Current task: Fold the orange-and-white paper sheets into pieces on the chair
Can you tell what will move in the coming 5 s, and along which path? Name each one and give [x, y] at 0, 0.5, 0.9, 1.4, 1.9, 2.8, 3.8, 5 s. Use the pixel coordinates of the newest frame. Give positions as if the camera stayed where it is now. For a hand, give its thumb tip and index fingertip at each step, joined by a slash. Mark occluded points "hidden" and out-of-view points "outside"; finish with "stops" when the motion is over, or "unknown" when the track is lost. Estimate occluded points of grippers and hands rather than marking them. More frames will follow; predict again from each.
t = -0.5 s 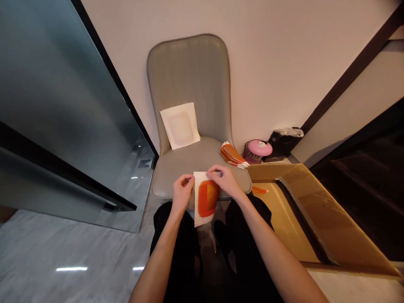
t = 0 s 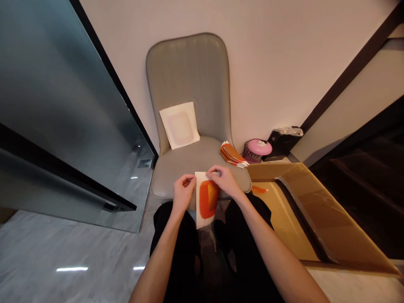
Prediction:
left hand: [198, 178]/[198, 179] [195, 177]/[195, 175] [196, 177]/[195, 178] [196, 177]/[195, 178] [196, 177]/[195, 178] [194, 176]/[193, 179] [186, 173]/[186, 176] [186, 174]/[186, 177]
right hand: [207, 174]/[208, 176] [208, 173]/[208, 176] [206, 175]/[207, 177] [207, 175]/[208, 178] [207, 175]/[208, 177] [208, 175]/[208, 176] [217, 166]/[216, 164] [210, 169]/[212, 177]

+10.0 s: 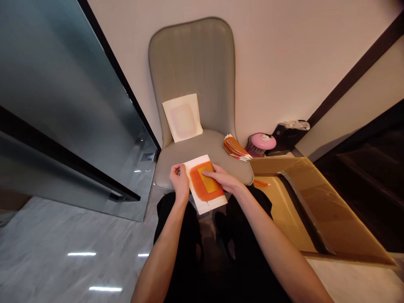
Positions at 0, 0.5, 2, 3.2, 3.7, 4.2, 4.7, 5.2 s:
orange-and-white paper sheet: [205, 183] [205, 183] [205, 182] [208, 187] [210, 193] [207, 191] [214, 178] [212, 172]
left hand: [183, 166]/[184, 167] [182, 166]/[184, 167] [182, 165]/[183, 167] [191, 167]/[191, 169] [202, 170]/[201, 173] [207, 173]/[205, 178] [203, 176]/[201, 183] [188, 170]/[190, 166]
right hand: [202, 173]/[200, 168] [201, 173]/[199, 167] [202, 172]/[201, 169] [211, 163]/[211, 164] [206, 168]/[202, 168] [208, 170]/[209, 174] [222, 160]/[223, 164] [230, 156]/[230, 159]

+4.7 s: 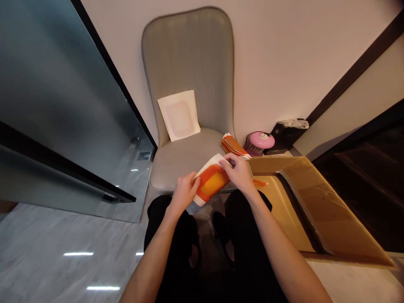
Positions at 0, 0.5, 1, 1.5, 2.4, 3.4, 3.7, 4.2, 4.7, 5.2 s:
orange-and-white paper sheet: [211, 179] [210, 173] [210, 173] [211, 173] [197, 172] [195, 169] stops
left hand: [200, 178]/[198, 185] [184, 172]/[186, 167] [184, 172]/[185, 166] [185, 173]/[186, 168] [175, 166]/[176, 161] [175, 164]/[182, 164] [176, 164]/[182, 164] [176, 164]/[181, 165] [179, 164]/[181, 167] [183, 165]/[184, 167]
right hand: [220, 161]/[221, 165] [229, 157]/[229, 159] [229, 157]/[230, 159] [229, 157]/[230, 159] [212, 160]/[214, 163] [208, 160]/[204, 160] [209, 160]/[205, 160] [209, 160]/[205, 160] [204, 161]/[204, 163] [201, 162]/[201, 164]

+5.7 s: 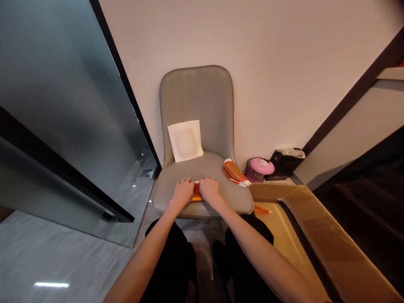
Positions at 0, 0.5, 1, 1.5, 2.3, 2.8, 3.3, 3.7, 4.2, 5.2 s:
left hand: [192, 187]/[193, 187] [192, 188]/[194, 188] [193, 189]/[195, 189] [193, 188]/[194, 188] [183, 197]/[182, 193] [192, 187]/[193, 179] [186, 190]/[187, 187] [183, 191]/[185, 187] [183, 190]/[184, 187] [186, 208]/[185, 194]
right hand: [203, 183]/[202, 185] [200, 181]/[199, 184] [201, 186]/[200, 187] [210, 190]/[206, 186] [210, 190]/[205, 186] [211, 187]/[207, 186] [209, 187]/[207, 186] [201, 185]/[204, 182] [220, 188]/[218, 178] [211, 193]/[211, 184]

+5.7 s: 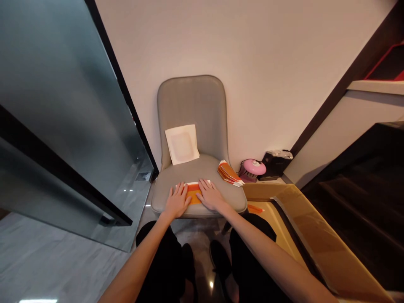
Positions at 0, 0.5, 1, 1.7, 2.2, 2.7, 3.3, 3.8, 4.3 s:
left hand: [190, 196]/[188, 186] [195, 209]/[195, 194] [194, 204]/[195, 197] [190, 195]/[190, 198] [190, 195]/[193, 185] [200, 203]/[200, 189] [197, 202]/[200, 189] stops
right hand: [197, 193]/[198, 182] [202, 208]/[200, 186] [204, 204]/[200, 188] [205, 193]/[204, 195] [204, 184]/[204, 188] [204, 185]/[201, 183] [204, 200]/[202, 189] [204, 204]/[202, 189] [205, 204]/[204, 189]

